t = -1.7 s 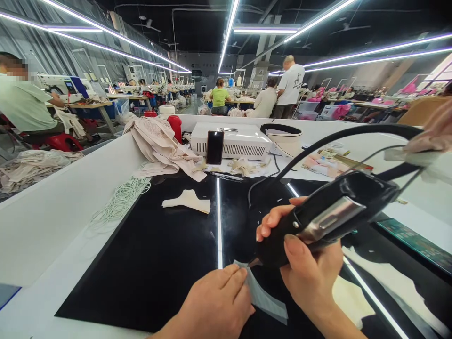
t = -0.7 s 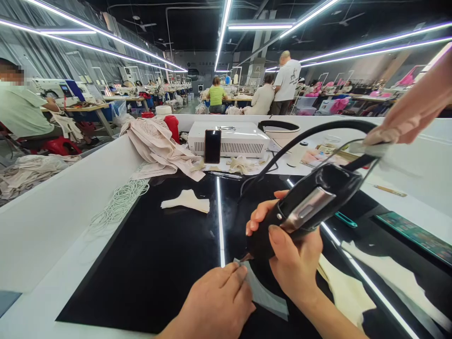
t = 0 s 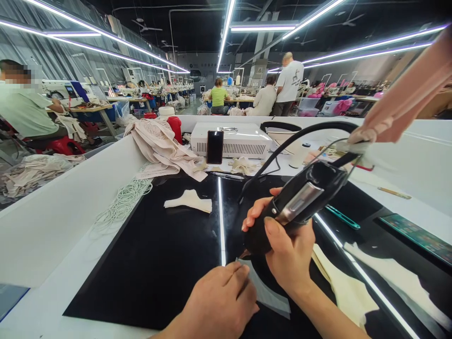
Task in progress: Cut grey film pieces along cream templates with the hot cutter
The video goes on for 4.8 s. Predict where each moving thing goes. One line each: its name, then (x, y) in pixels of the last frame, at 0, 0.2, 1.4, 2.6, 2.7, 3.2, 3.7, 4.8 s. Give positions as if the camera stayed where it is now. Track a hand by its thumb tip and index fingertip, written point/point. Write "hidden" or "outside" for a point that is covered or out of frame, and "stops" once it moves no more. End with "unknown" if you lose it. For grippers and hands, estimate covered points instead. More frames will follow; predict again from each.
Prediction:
black hot cutter: (295, 205) (318, 205) (422, 258) (412, 258) (414, 258) (424, 256) (412, 249) (384, 249)
translucent grey film piece: (260, 289) (261, 288) (255, 280) (238, 266) (237, 267) (237, 267) (240, 266) (241, 273)
left hand: (261, 302)/(252, 287) (261, 300)/(255, 282) (264, 299)/(264, 311) (279, 293)/(270, 301) (277, 292)/(269, 304) (273, 292)/(269, 302) (277, 296)/(275, 300) (217, 281)/(230, 266)
right hand: (262, 213)/(273, 197) (279, 215)/(289, 194) (357, 274)/(357, 235) (350, 271)/(350, 242) (348, 271)/(352, 247) (357, 269)/(356, 249) (351, 260)/(354, 231) (313, 267)/(330, 244)

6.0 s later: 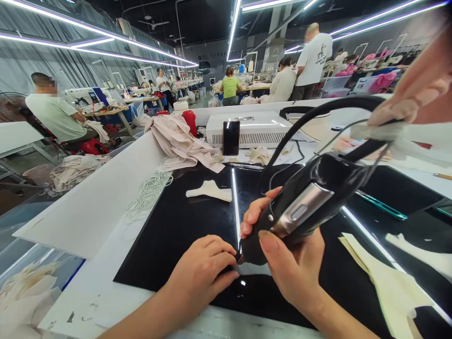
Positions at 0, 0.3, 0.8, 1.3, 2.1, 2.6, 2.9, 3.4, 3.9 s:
black hot cutter: (304, 205) (304, 206) (306, 206) (302, 206) (322, 211) (372, 194) (357, 200) (344, 201) (346, 211)
translucent grey film piece: (246, 267) (244, 268) (244, 269) (243, 270) (247, 275) (267, 268) (267, 268) (265, 268) (264, 275)
left hand: (237, 272)/(242, 267) (233, 276)/(240, 265) (231, 277)/(237, 272) (232, 278)/(237, 275) (229, 277)/(241, 274) (251, 284)/(266, 254) (256, 296)/(268, 255) (262, 310)/(271, 252) (258, 308)/(271, 247)
right hand: (260, 225)/(272, 203) (257, 228)/(270, 210) (260, 229)/(270, 206) (253, 227)/(262, 204) (274, 234)/(282, 191) (301, 210)/(316, 186) (299, 213)/(309, 190) (289, 216)/(301, 192) (292, 227)/(299, 201)

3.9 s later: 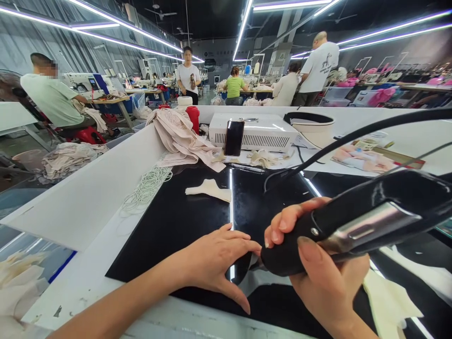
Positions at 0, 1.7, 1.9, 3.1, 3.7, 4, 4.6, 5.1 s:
black hot cutter: (359, 222) hidden (388, 220) (371, 220) (383, 232) (397, 249) (435, 236) (440, 232)
translucent grey film piece: (260, 278) (257, 252) (248, 255) (250, 259) (252, 260) (252, 263) (261, 251) (266, 268)
left hand: (252, 311)/(269, 251) (236, 243)/(237, 244) (229, 234)/(236, 235) (257, 314)/(265, 261) (257, 315)/(267, 260) (256, 313)/(269, 260) (246, 271)/(253, 260) (255, 282)/(262, 279)

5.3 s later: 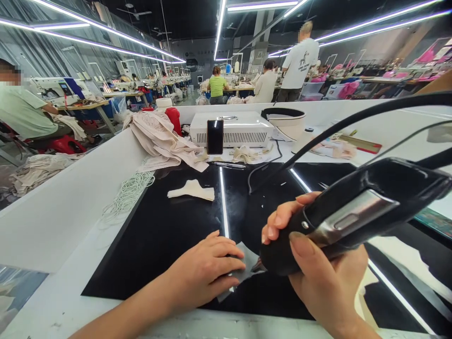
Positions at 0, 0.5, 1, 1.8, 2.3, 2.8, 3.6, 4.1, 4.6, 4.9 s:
black hot cutter: hidden hidden hidden hidden (387, 217) (385, 218) (409, 214) (416, 197) (423, 183) (423, 183)
translucent grey film piece: (246, 260) (248, 262) (251, 255) (245, 255) (255, 262) (255, 261) (257, 263) (242, 262) (226, 250) (214, 237)
left hand: (237, 285)/(247, 272) (238, 284)/(249, 271) (239, 300)/(251, 273) (242, 303)/(254, 277) (251, 313)/(257, 276) (249, 311)/(256, 277) (238, 286)/(251, 267) (227, 261)/(232, 253) (223, 243)/(224, 246) (211, 225)/(206, 228)
right hand: (288, 228)/(301, 203) (285, 232)/(297, 209) (292, 230)/(305, 206) (281, 249)/(287, 221) (319, 222)/(330, 201) (306, 220)/(322, 202) (322, 214)/(342, 198) unknown

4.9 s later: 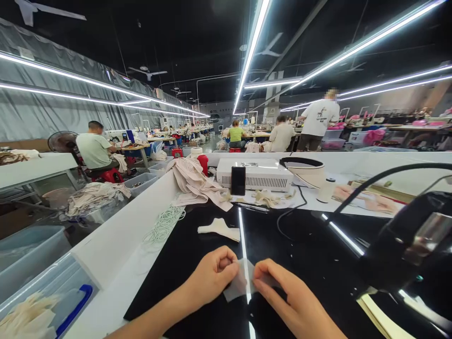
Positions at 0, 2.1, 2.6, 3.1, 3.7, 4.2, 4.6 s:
translucent grey film piece: (244, 280) hidden hidden outside outside outside outside
left hand: (241, 266)/(235, 269) (289, 315)/(278, 310) unknown

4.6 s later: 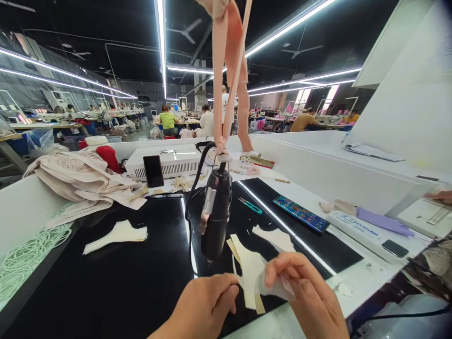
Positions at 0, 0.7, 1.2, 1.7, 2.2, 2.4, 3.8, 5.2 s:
translucent grey film piece: (267, 282) (207, 319) (180, 307) (162, 307) (174, 286) stops
left hand: (234, 285)/(244, 295) (209, 289)/(203, 295) (179, 279)/(175, 286) (163, 277)/(161, 284) (159, 268)/(164, 267) (158, 271)/(160, 264) unknown
right hand: (301, 275)/(275, 270) (236, 298)/(228, 291) (213, 303)/(212, 313) (210, 305)/(203, 320) (238, 281)/(233, 285) (274, 255)/(272, 256) (302, 271)/(295, 276) (299, 267)/(295, 279)

